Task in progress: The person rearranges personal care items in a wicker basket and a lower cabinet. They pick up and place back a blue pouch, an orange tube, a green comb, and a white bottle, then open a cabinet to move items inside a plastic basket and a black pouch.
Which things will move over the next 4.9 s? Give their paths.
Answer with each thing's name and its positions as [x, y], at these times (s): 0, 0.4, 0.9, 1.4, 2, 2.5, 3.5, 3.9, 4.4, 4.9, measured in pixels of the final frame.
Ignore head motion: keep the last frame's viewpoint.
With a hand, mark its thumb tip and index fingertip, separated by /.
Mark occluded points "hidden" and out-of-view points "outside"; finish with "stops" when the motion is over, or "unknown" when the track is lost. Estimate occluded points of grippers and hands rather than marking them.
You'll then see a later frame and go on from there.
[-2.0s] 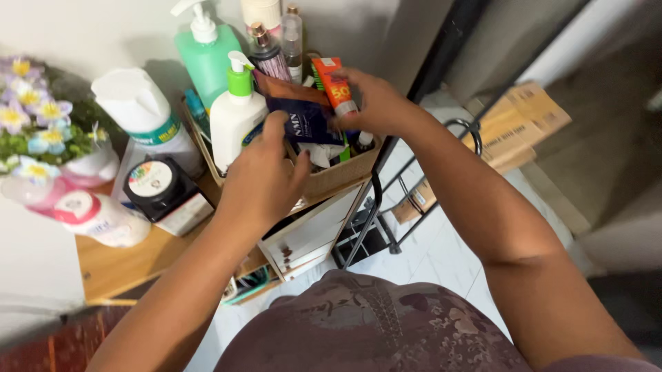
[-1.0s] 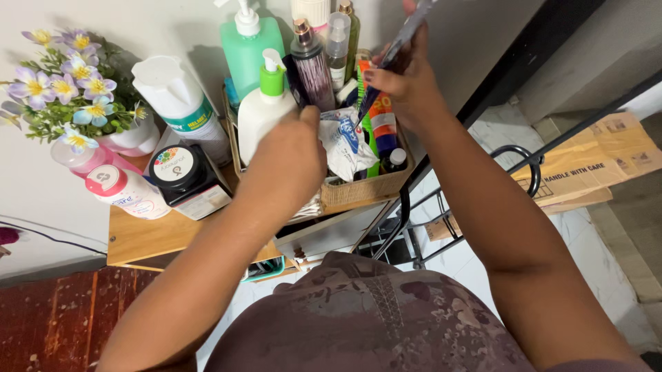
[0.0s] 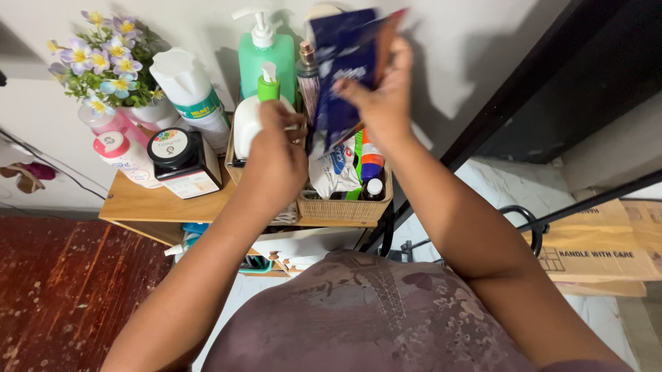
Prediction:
blue and orange NMN pouch: [354, 81] [390, 60] [408, 61] [391, 64] [401, 70] [397, 74] [403, 71] [406, 72] [368, 74] [388, 63]
blue and orange NMN pouch: [329, 41] [347, 39] [366, 28] hidden hidden hidden hidden hidden [324, 50] hidden
crumpled white and blue packet: [335, 170] [342, 168] [306, 117] [319, 187] [291, 155] [292, 150] [312, 158] [319, 153] [317, 169] [319, 165]
pink spray bottle with gold nozzle: [308, 83] [308, 83] [308, 83] [308, 83] [308, 83] [308, 83] [308, 83] [326, 77] [323, 90] [320, 102]
left hand: [293, 139]/[288, 111] [319, 170]/[317, 165] [299, 122]/[286, 109] [326, 154]/[320, 149] [333, 152]/[333, 152] [335, 140]/[335, 141] [323, 153]/[323, 136] [332, 102]/[306, 90] [336, 131]/[338, 120] [337, 123]/[324, 126]
right hand: [337, 79]/[378, 34] [380, 62]/[409, 36] [397, 63]/[416, 45] [380, 66]/[398, 48] [392, 74]/[410, 59] [387, 78]/[403, 62] [391, 75]/[402, 60] [396, 72]/[407, 62] [364, 72]/[367, 78] [386, 58]/[387, 55]

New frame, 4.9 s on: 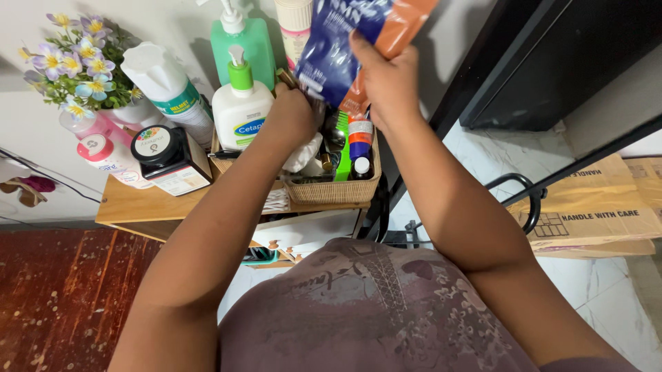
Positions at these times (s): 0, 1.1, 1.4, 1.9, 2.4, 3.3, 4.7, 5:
blue and orange NMN pouch: [357, 39] [407, 38] [406, 40] [417, 39] [417, 35] [383, 48] [359, 51] [351, 57]
orange sunblock tube: [360, 129] [360, 129] [360, 129] [359, 91] [346, 70] [219, 50] [191, 64] [218, 51]
green comb: [342, 145] [342, 145] [342, 145] [343, 169] [336, 166] [273, 73] [268, 72] [283, 55]
crumpled white and blue packet: [303, 153] [301, 140] [305, 138] [349, 155] [338, 145] [270, 145] [272, 152] [285, 141]
pink spray bottle with gold nozzle: [294, 87] [313, 74] [317, 76] [299, 94] [299, 94] [299, 94] hidden hidden
left hand: [319, 108]/[306, 113] [316, 96]/[305, 95] [323, 97]/[299, 69] [376, 119]/[352, 103] [368, 108]/[339, 83] [288, 74]/[264, 45] [300, 90]/[285, 59] [316, 73]/[286, 35]
right hand: [355, 34]/[357, 31] [396, 37]/[402, 25] [396, 37]/[401, 26] [410, 36]/[409, 34] [410, 39]/[411, 27] [377, 46]/[386, 32] [357, 55]/[361, 35] [338, 70]/[338, 48]

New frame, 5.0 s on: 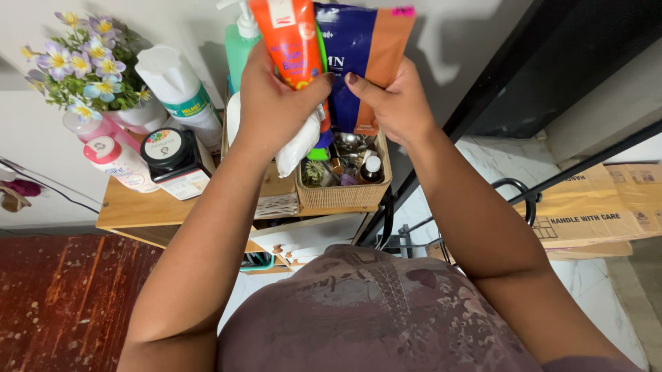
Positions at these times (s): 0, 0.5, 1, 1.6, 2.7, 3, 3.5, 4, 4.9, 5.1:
blue and orange NMN pouch: [362, 64] [304, 47] [298, 54] [304, 59] [309, 63] [312, 65] [316, 69] [314, 65] [331, 77] [342, 85]
orange sunblock tube: [294, 54] [236, 55] [226, 56] [232, 63] [243, 70] [245, 70] [249, 70] [245, 71] [275, 84] [296, 94]
green comb: [322, 60] [273, 58] [264, 51] [274, 55] [286, 57] [288, 55] [293, 56] [290, 54] [310, 71] [326, 85]
crumpled white and blue packet: [298, 145] [273, 143] [273, 143] [275, 146] [282, 147] [285, 146] [288, 143] [287, 144] [303, 155] [310, 166]
left hand: [330, 79]/[302, 41] [288, 69]/[270, 56] [284, 68]/[259, 52] [290, 70]/[262, 56] [297, 72]/[268, 53] [299, 69]/[269, 50] [301, 68]/[272, 52] [298, 71]/[270, 51] [318, 90]/[289, 71] [327, 104]/[304, 82]
right hand: [349, 76]/[349, 54] [349, 125]/[362, 95] [336, 189]/[320, 161] [330, 188]/[311, 158] [324, 158]/[337, 165] [336, 147]/[326, 139] [305, 138]/[302, 124] [320, 148]/[312, 123] [323, 179]/[322, 170] [324, 182]/[325, 168]

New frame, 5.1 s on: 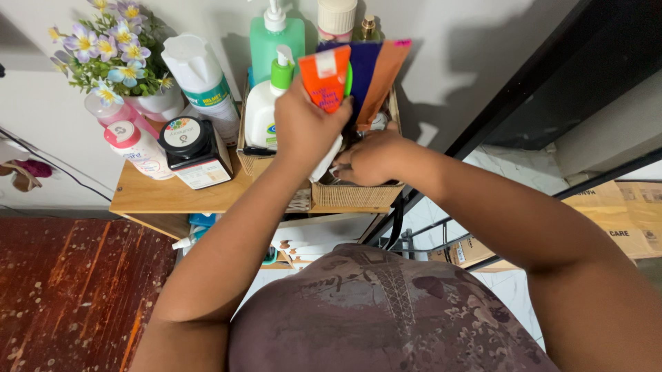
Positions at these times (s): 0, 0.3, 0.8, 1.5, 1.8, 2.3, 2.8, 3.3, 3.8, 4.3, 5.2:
blue and orange NMN pouch: [370, 79] [377, 86] [375, 83] [356, 70] [363, 59] [363, 59] [363, 59] [357, 74] [357, 93] [351, 98] [359, 81]
blue and orange NMN pouch: hidden hidden hidden hidden hidden [324, 105] [324, 105] [356, 37] [353, 49] [353, 66] hidden
orange sunblock tube: [326, 85] [337, 94] [341, 103] [357, 120] [372, 143] stops
green comb: [348, 81] [355, 90] [355, 84] [383, 83] [366, 79] [373, 88] [368, 91] [380, 96] [380, 107] [378, 104] [454, 37]
crumpled white and blue packet: [327, 160] [334, 164] [332, 164] [333, 173] [329, 158] [367, 155] [365, 166] stops
left hand: [349, 99]/[327, 76] [357, 106]/[338, 84] [358, 128]/[335, 98] [354, 143]/[318, 86] [339, 105]/[319, 98] [343, 161]/[355, 143] [341, 163]/[350, 157] [318, 109]/[319, 95] [320, 126]/[320, 125] [326, 141]/[324, 142] [335, 107]/[326, 105]
right hand: [338, 177]/[339, 164] [341, 182]/[342, 171] [356, 181]/[353, 168] [373, 118]/[375, 100] [373, 115]/[371, 87] [376, 113]/[381, 73] [363, 101]/[371, 69] [376, 100]/[378, 84] [387, 107]/[387, 88] [381, 96]/[390, 78] [472, 33]/[468, 25]

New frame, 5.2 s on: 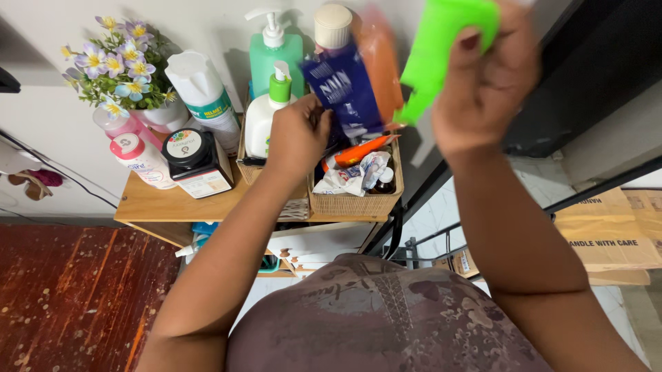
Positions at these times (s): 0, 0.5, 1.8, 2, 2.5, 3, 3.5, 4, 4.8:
blue and orange NMN pouch: [352, 88] [367, 93] [367, 93] [367, 93] [367, 93] [332, 110] [330, 110] [331, 101] [399, 40]
green comb: [440, 46] [388, 25] outside outside outside [407, 12] [381, 32] [388, 57] hidden
left hand: [331, 112]/[323, 111] [336, 137]/[333, 134] [360, 143]/[356, 110] [359, 143]/[355, 111] [368, 122]/[337, 69] [314, 111]/[312, 92] [318, 122]/[311, 101] [323, 122]/[317, 117] [323, 129]/[325, 121]
right hand: [456, 42]/[452, 35] outside outside outside outside outside [391, 19]/[397, 8] [381, 90]/[403, 35] [399, 46]/[424, 11]

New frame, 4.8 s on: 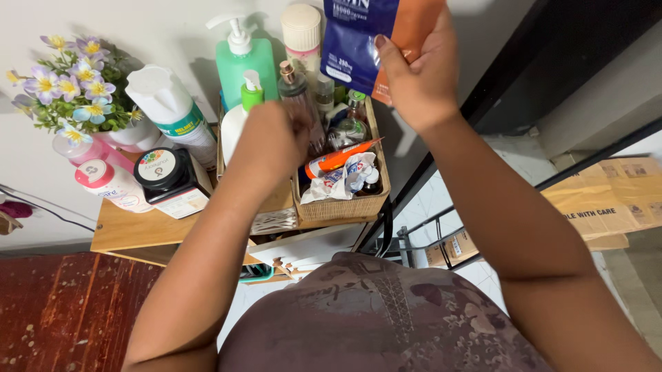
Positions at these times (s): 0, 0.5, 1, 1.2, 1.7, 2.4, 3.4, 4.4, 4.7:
blue and orange NMN pouch: [381, 37] [388, 51] [408, 42] [387, 52] [376, 64] [244, 93] [254, 99] [277, 87] [284, 85]
blue and orange NMN pouch: hidden hidden hidden hidden hidden [215, 67] [227, 66] [260, 52] [268, 51]
orange sunblock tube: [341, 158] [354, 135] [299, 127] [242, 131] [218, 142] [263, 140] [257, 142] [275, 127] [283, 124]
crumpled white and blue packet: [341, 180] [336, 172] [317, 162] [290, 171] [259, 194] [269, 197] [264, 198] [277, 182] [285, 180]
left hand: [309, 134]/[311, 125] [335, 166]/[331, 143] [298, 151]/[291, 122] [265, 159]/[249, 132] [257, 170]/[239, 151] [276, 178]/[272, 153] [275, 180]/[275, 156] [294, 163]/[293, 140] [298, 161]/[297, 137]
right hand: [380, 43]/[403, 5] [385, 70]/[399, 46] [401, 60]/[416, 45] [391, 72]/[413, 40] [377, 81]/[392, 50] [351, 132]/[353, 127] [335, 194]/[337, 175] [357, 177]/[341, 170] [348, 172]/[336, 161]

